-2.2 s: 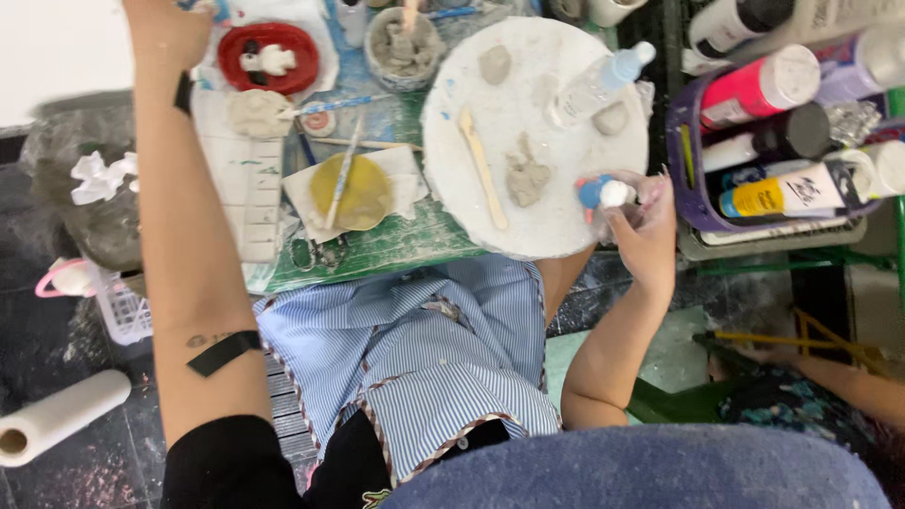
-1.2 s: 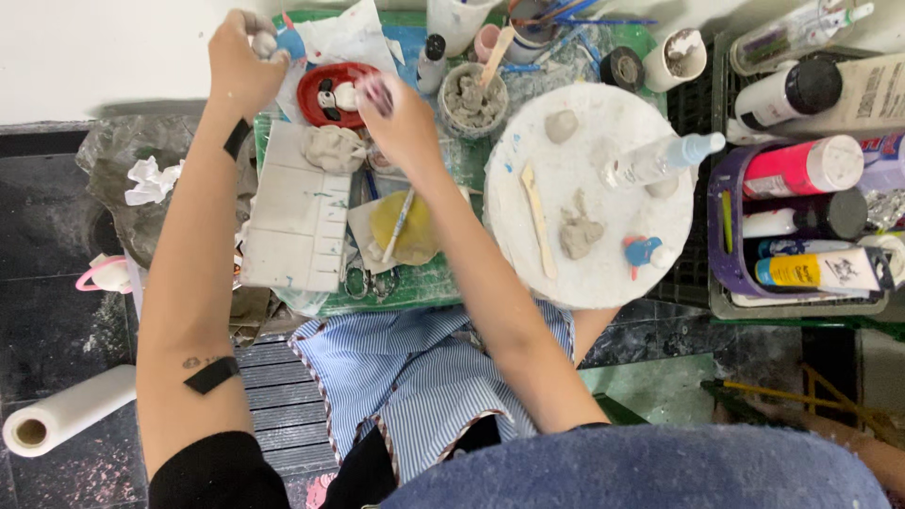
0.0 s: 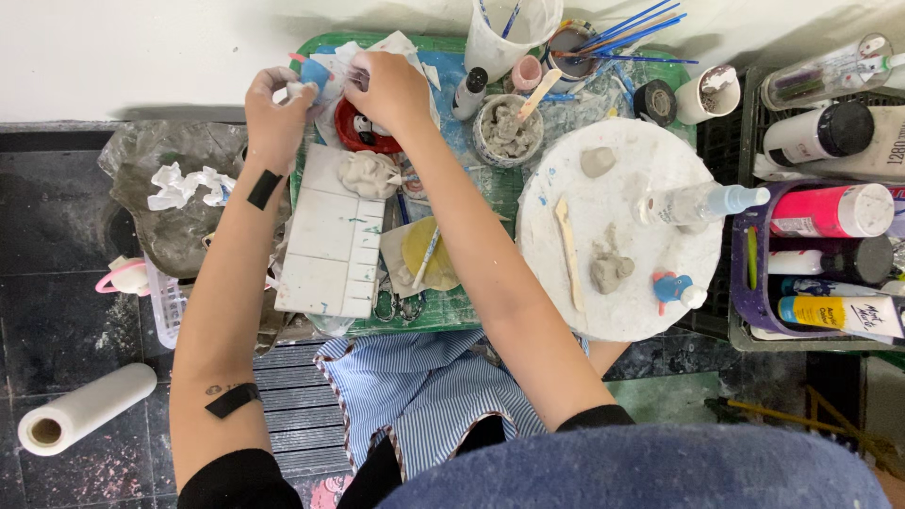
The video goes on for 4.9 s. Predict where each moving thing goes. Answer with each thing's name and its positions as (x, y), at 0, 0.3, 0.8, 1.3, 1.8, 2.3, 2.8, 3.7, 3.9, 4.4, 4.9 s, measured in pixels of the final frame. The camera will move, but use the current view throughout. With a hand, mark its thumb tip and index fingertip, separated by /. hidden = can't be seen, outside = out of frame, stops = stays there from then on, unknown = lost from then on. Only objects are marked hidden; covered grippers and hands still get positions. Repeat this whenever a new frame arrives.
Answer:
blue clay figurine with pink limbs and white top: (312, 75) (283, 104) (358, 242) (419, 294) (443, 316) (447, 321) (453, 324) (460, 333) (460, 328) (432, 303) (438, 314)
thin pink sculpting tool: (358, 79) (382, 73) (440, 278) (493, 326) (497, 361) (507, 359) (515, 349) (521, 347) (514, 342) (536, 305) (554, 348)
left hand: (314, 86)/(298, 74) (283, 125)/(270, 101) (360, 267)/(343, 237) (421, 317)/(399, 292) (442, 339)/(428, 316) (447, 343)/(427, 321) (448, 346)/(435, 324) (458, 349)/(437, 340) (458, 346)/(439, 335) (435, 324)/(423, 289) (442, 337)/(430, 297)
right hand: (345, 84)/(353, 75) (344, 65)/(343, 60) (390, 267)/(394, 260) (450, 304)/(483, 316) (471, 329)/(500, 326) (475, 330)/(514, 328) (482, 337)/(508, 329) (486, 334)/(511, 316) (483, 325)/(505, 312) (526, 302)/(533, 294) (522, 337)/(505, 317)

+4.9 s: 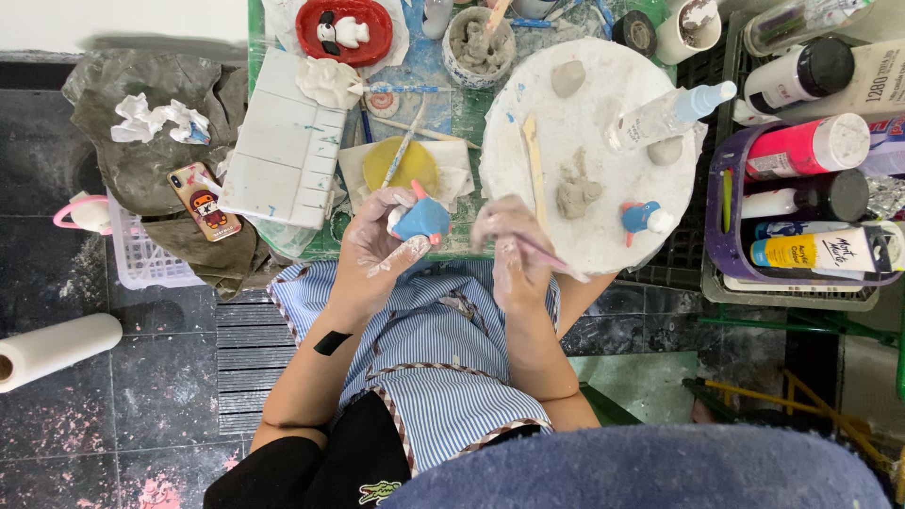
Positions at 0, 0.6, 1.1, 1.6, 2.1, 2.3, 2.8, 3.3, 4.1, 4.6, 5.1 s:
blue clay figurine with pink limbs and white top: (421, 219) (417, 221) (417, 221) (416, 222) (418, 223) (417, 223) (418, 228) (419, 237) (431, 243) (427, 242) (445, 244)
thin pink sculpting tool: (537, 253) (508, 256) (506, 240) (503, 250) (502, 249) (502, 248) (497, 234) (515, 251) (512, 248) (515, 248) (507, 248)
left hand: (425, 243)/(414, 203) (425, 247)/(406, 207) (427, 246)/(403, 209) (429, 248)/(402, 210) (430, 251)/(403, 214) (429, 252)/(402, 214) (430, 252)/(401, 219) (434, 259)/(402, 235) (445, 265)/(420, 243) (442, 261)/(416, 240) (451, 264)/(438, 249)
right hand: (505, 242)/(489, 223) (474, 253)/(483, 244) (477, 242)/(486, 235) (474, 253)/(484, 238) (470, 250)/(483, 241) (470, 247)/(483, 242) (476, 241)/(484, 231) (459, 256)/(501, 246) (463, 251)/(487, 248) (458, 253)/(493, 243) (456, 249)/(485, 246)

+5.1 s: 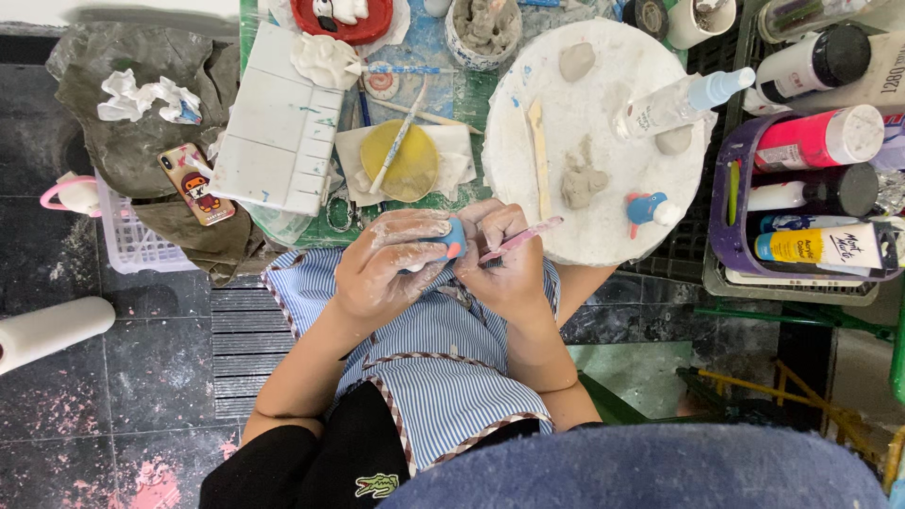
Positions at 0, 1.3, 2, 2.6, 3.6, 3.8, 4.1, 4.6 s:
blue clay figurine with pink limbs and white top: (448, 239) (422, 218) (423, 220) (424, 216) (423, 213) (419, 209) (400, 195) (388, 198)
thin pink sculpting tool: (512, 243) (511, 280) (514, 269) (512, 277) (532, 265) (507, 291) (516, 243) (465, 213)
left hand: (454, 259)/(441, 244) (441, 245)/(411, 204) (443, 245)/(412, 207) (441, 244)/(414, 202) (436, 239)/(410, 200) (429, 233)/(404, 197) (388, 198)/(396, 175) (376, 201)/(392, 177)
right hand: (459, 243)/(489, 241) (454, 234)/(499, 260) (458, 232)/(502, 251) (454, 230)/(494, 249) (465, 233)/(509, 246) (444, 234)/(490, 260) (479, 210)/(500, 224) (452, 225)/(482, 178)

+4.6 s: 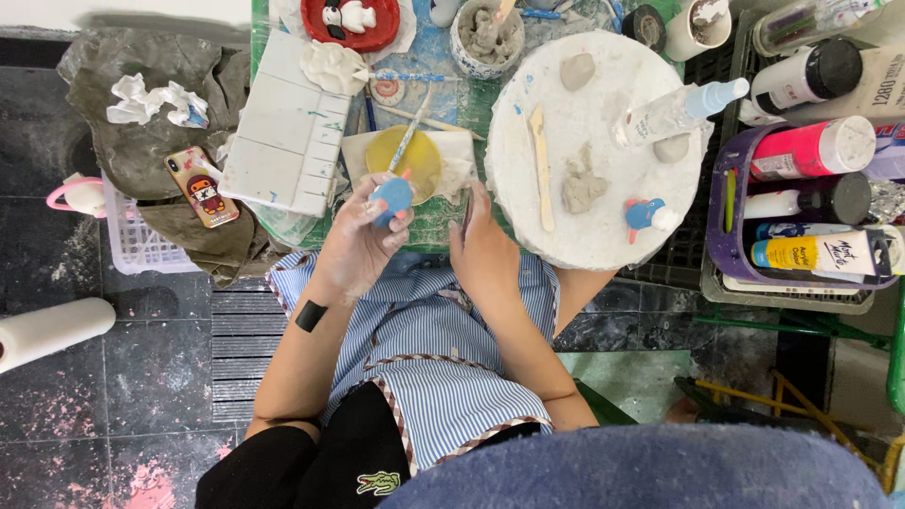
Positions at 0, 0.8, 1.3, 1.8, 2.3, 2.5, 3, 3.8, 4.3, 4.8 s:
blue clay figurine with pink limbs and white top: (392, 198) (366, 159) (333, 55) outside outside outside stops
blue clay figurine with pink limbs and white top: (645, 215) (645, 215) (645, 215) (645, 215) (645, 215) (645, 215) (645, 215) (656, 228) (589, 237) (538, 236)
thin pink sculpting tool: (467, 215) (453, 210) (463, 195) stops
left hand: (380, 201)/(396, 178) (353, 152)/(364, 130) outside/(338, 52) outside outside outside (450, 183)/(441, 167) (445, 240)/(452, 227) (466, 247)/(472, 239) (483, 262)/(487, 234)
right hand: (453, 226)/(484, 180) (445, 239)/(463, 192) (456, 245)/(453, 204) (466, 234)/(461, 201) (467, 228)/(460, 197) (467, 234)/(459, 204) (487, 249)/(484, 250) (629, 224)/(691, 214) (615, 249)/(588, 211) (568, 241)/(525, 213)

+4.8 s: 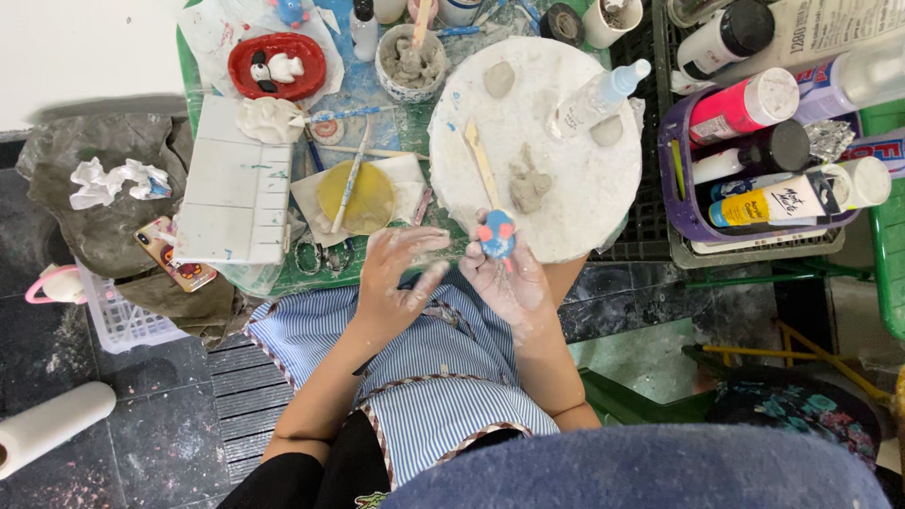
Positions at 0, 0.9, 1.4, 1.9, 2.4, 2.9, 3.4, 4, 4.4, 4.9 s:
blue clay figurine with pink limbs and white top: (496, 235) (459, 246) (483, 232) (498, 231) (490, 256) (497, 252) (482, 248) (483, 242) stops
left hand: (445, 269)/(442, 242) (465, 262)/(434, 209) (410, 249)/(425, 229) (473, 288)/(471, 250) (475, 298)/(464, 238) (467, 283)/(465, 251) (458, 275)/(453, 262) (463, 274)/(455, 264) (460, 267)/(451, 257) (458, 262)/(442, 257)
right hand: (523, 234)/(480, 215) (483, 250)/(449, 230) (483, 247)/(487, 209) (495, 249)/(504, 212) (474, 268)/(507, 242) (486, 268)/(508, 236) (501, 260)/(476, 224) (490, 260)/(483, 220) (484, 259)/(484, 224) (476, 255)/(491, 225)

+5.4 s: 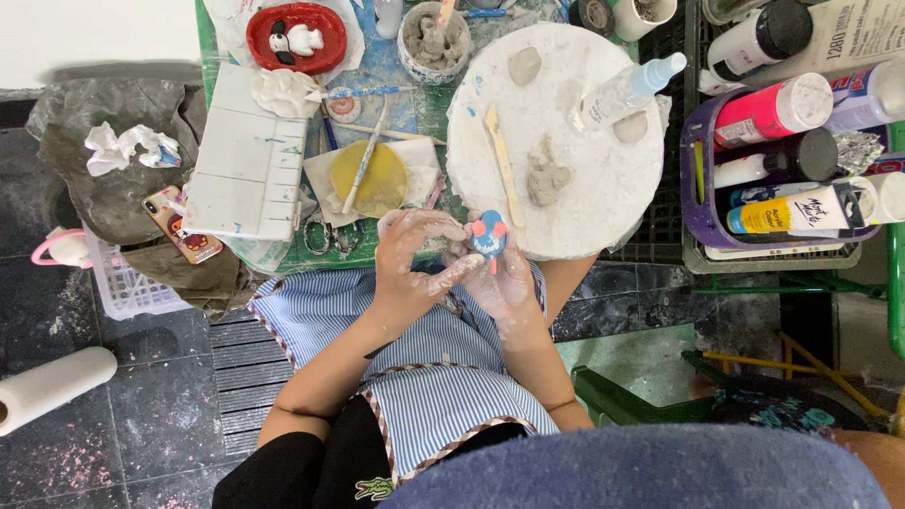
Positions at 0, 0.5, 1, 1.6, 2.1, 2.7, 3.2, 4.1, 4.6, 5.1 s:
blue clay figurine with pink limbs and white top: (489, 235) (483, 240) (601, 226) (624, 224) (626, 228) (620, 246) (619, 244) (653, 224) (649, 215) (651, 216)
smooth grey clay lump: (629, 126) (629, 126) (629, 126) (629, 126) (629, 126) (625, 124) hidden hidden (280, 9) outside
left hand: (475, 260)/(457, 234) (467, 253)/(442, 218) (449, 237)/(462, 228) (537, 156)/(533, 103) (574, 144)/(607, 107) (621, 142)/(625, 136) (648, 133)/(648, 140) (275, 22)/outside (287, 27)/outside (386, 113)/(407, 110)
right hand: (513, 243)/(477, 217) (505, 243)/(471, 221) (601, 238)/(607, 210) (612, 224)/(637, 213) (616, 229)/(634, 216) (618, 252)/(628, 231) (619, 253)/(626, 230) (649, 225)/(664, 211) (645, 216)/(661, 204) (646, 213)/(662, 201)

